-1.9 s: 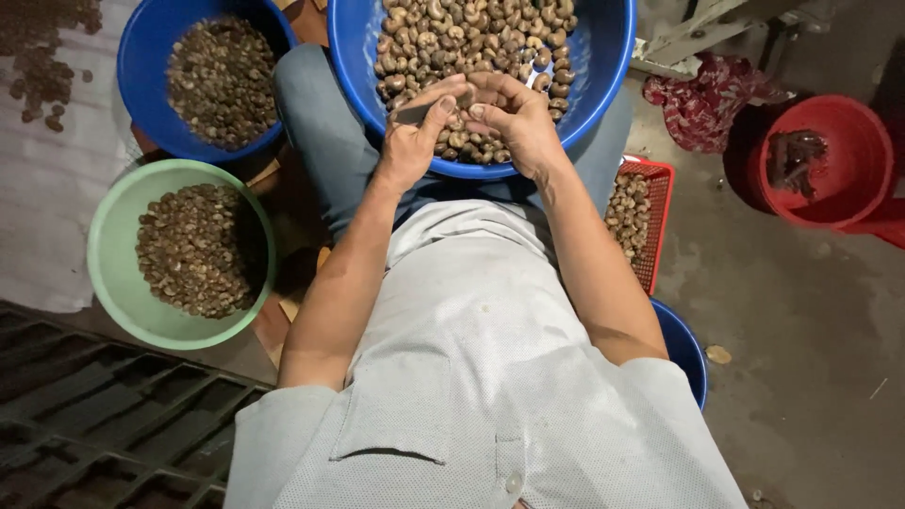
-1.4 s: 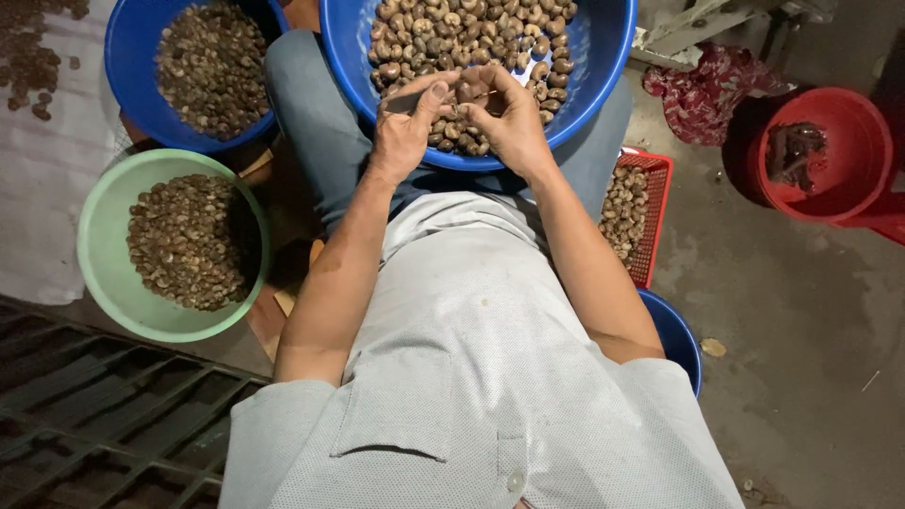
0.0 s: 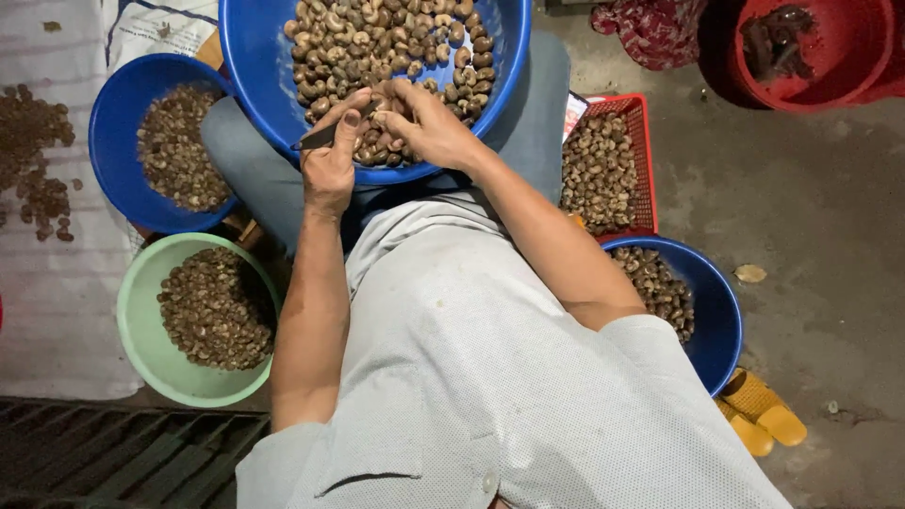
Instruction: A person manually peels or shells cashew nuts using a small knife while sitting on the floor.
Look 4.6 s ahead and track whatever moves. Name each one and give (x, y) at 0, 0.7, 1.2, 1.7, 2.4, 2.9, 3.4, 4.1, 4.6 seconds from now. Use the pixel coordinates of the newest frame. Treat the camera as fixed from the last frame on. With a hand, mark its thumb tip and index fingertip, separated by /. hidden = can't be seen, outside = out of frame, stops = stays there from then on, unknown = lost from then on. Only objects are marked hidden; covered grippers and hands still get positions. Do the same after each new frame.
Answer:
small dark knife: (321, 137) (325, 140) (316, 141) (315, 140) (316, 137) (327, 139) (330, 129) (347, 148) (349, 151)
left hand: (354, 116)/(366, 101) (359, 120)/(366, 106) (348, 118)/(358, 100) (345, 119)/(357, 99) (348, 112)/(359, 97) (359, 125)/(366, 112) (362, 116)/(369, 106) (363, 121)/(370, 113) (369, 129)/(374, 123)
right hand: (383, 116)/(377, 98) (388, 105)/(383, 116) (383, 105)/(380, 125) (379, 106)/(379, 130) (486, 85)/(466, 85) (613, 283)/(611, 269) (584, 173)/(599, 165) (550, 131)/(585, 114) (560, 131)/(571, 114)

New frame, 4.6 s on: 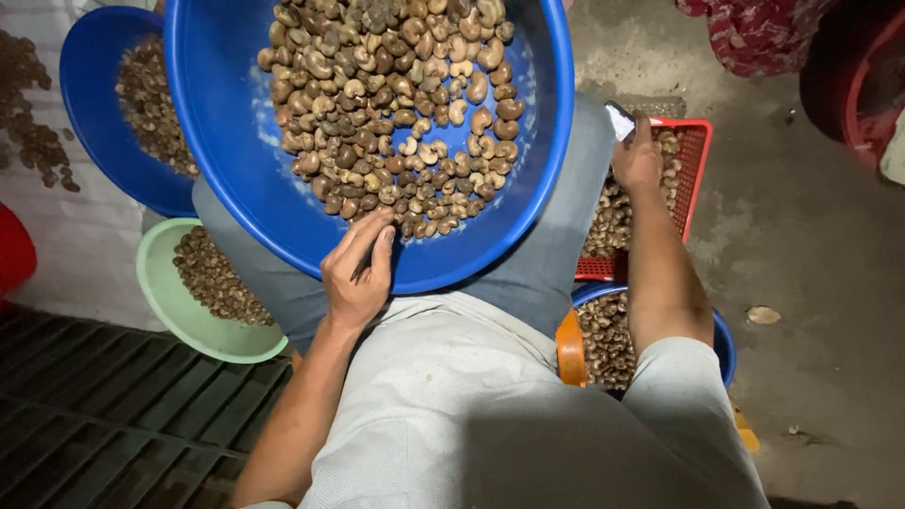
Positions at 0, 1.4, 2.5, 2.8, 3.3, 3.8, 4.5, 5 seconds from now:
small dark knife: (365, 257) (370, 242) (335, 192) (313, 189) (335, 210) (330, 211) (332, 217) (334, 220)
left hand: (388, 227)/(393, 214) (400, 229)/(402, 208) (362, 178)/(378, 157) (336, 166)/(356, 141) (365, 193)/(386, 168) (361, 193)/(386, 170) (364, 198)/(384, 174) (370, 202)/(387, 181)
right hand: (617, 136)/(636, 112) (646, 125)/(665, 97) (426, 72)/(421, 54) (408, 147)/(417, 139) (413, 193)/(421, 172) (416, 186)/(414, 158) (407, 193)/(407, 166) (401, 197)/(401, 174)

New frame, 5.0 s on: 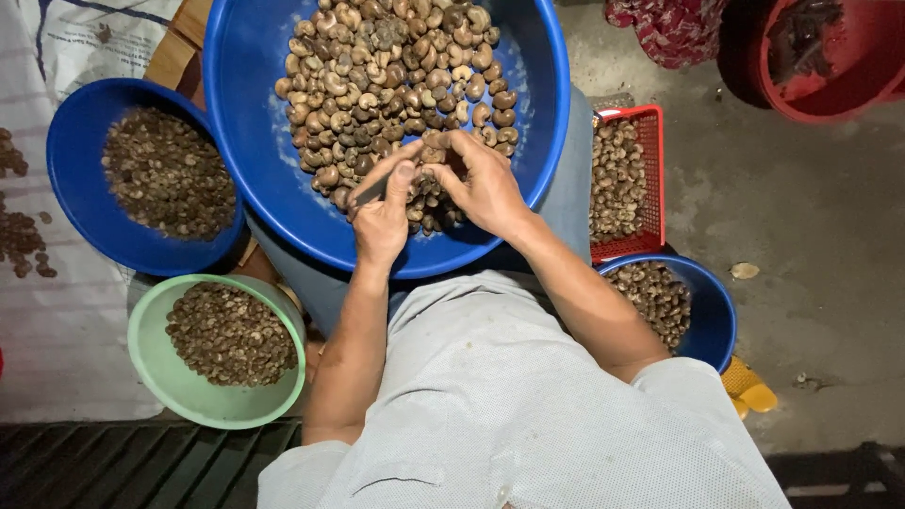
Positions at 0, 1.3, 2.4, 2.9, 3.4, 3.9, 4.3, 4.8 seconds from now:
brown cashew nut: (431, 157) (430, 151) (438, 144) (435, 151) (436, 148) (431, 151) (433, 149) (635, 170)
right hand: (432, 162)/(430, 140) (436, 154)/(423, 130) (452, 147)/(429, 123) (440, 161)/(438, 133) (441, 158)/(439, 124) (438, 160)/(433, 132) (442, 163)/(440, 134) (632, 171)/(649, 167)

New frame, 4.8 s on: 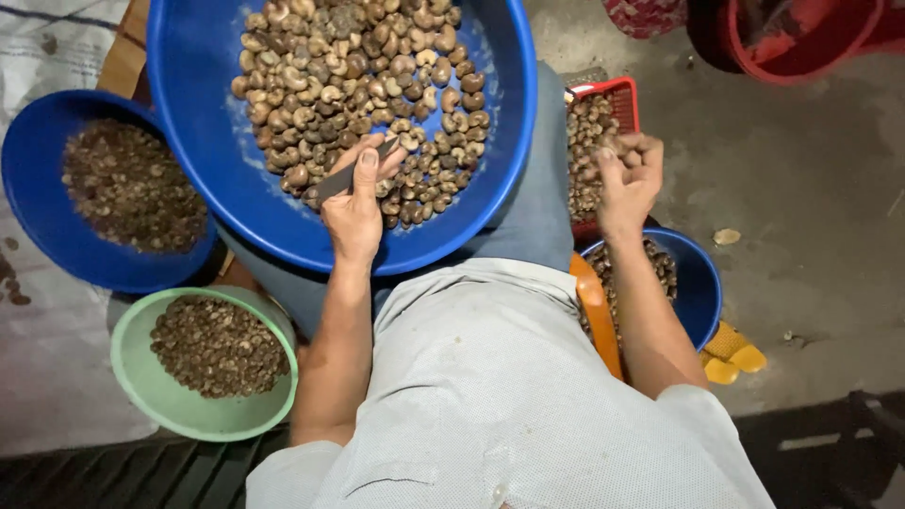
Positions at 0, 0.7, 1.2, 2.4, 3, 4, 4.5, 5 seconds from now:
small dark knife: (341, 180) (343, 210) (330, 213) (327, 217) (326, 219) (321, 230) stops
left hand: (366, 157)/(382, 139) (373, 189)/(378, 174) (352, 188)/(351, 168) (353, 186)/(368, 167) stops
right hand: (605, 148)/(621, 142) (619, 134)/(626, 121) (405, 93)/(389, 65) (389, 181)/(379, 156) (386, 182)/(377, 158) (400, 171)/(387, 160) (394, 183)/(385, 158) (394, 183)/(386, 160)

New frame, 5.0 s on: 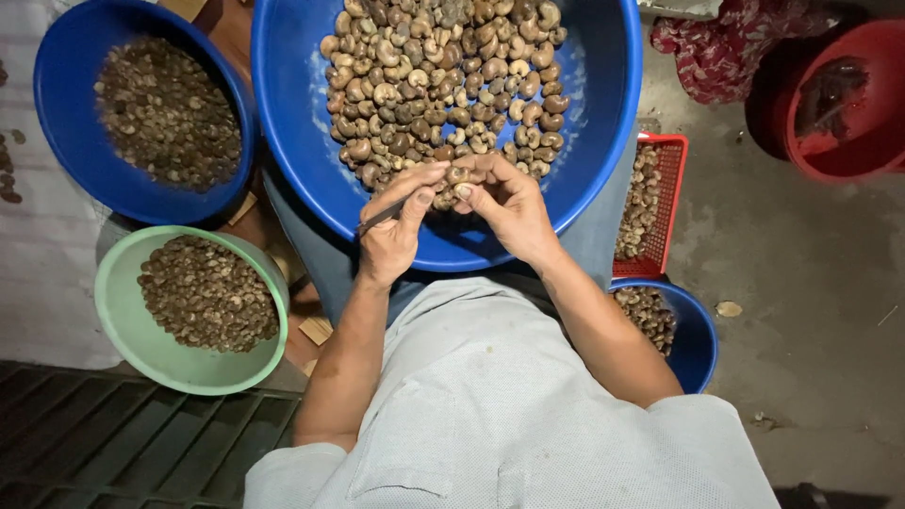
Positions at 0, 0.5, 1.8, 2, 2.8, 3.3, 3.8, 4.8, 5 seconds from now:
small dark knife: (386, 213) (387, 215) (385, 213) (391, 213) (390, 218) (382, 204) (391, 200) stops
left hand: (427, 188)/(441, 170) (436, 195)/(450, 177) (427, 187)/(439, 166) (434, 191)/(447, 169) (438, 194)/(446, 174) (416, 179)/(430, 159) (424, 177)/(437, 162) (424, 178)/(433, 157) (420, 178)/(428, 155)
right hand: (461, 186)/(457, 161) (459, 191)/(458, 170) (459, 182)/(454, 171) (464, 180)/(452, 172) (464, 186)/(447, 183) (671, 196)/(653, 178) (642, 316)/(652, 320) (489, 111)/(479, 98) (472, 128)/(475, 99)

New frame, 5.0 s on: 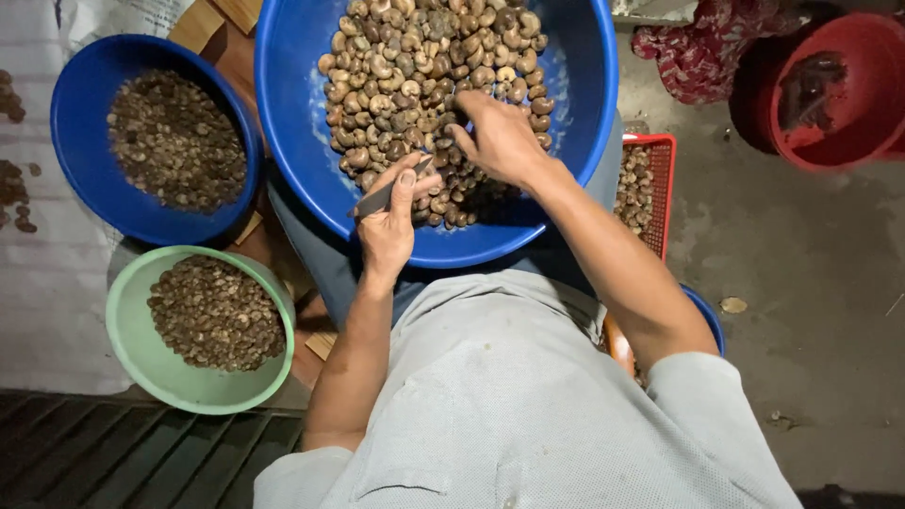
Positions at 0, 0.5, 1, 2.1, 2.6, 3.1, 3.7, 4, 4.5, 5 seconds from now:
small dark knife: (379, 198) (395, 210) (396, 220) (396, 211) (391, 213) (393, 212) (397, 213) (399, 212) (396, 211) (386, 207)
left hand: (410, 178)/(416, 157) (426, 183)/(440, 160) (435, 189)/(443, 168) (431, 184)/(440, 164) (426, 184)/(437, 163) (427, 186)/(439, 167) (438, 188)/(443, 173) (439, 188)/(449, 173) (436, 186)/(446, 174) (419, 181)/(432, 166)
right hand: (459, 132)/(461, 104) (467, 166)/(451, 155) (469, 173)/(450, 163) (462, 174)/(446, 158) (463, 173)/(451, 151) (469, 164)/(454, 148) (452, 185)/(450, 157) (457, 188)/(454, 159) stops

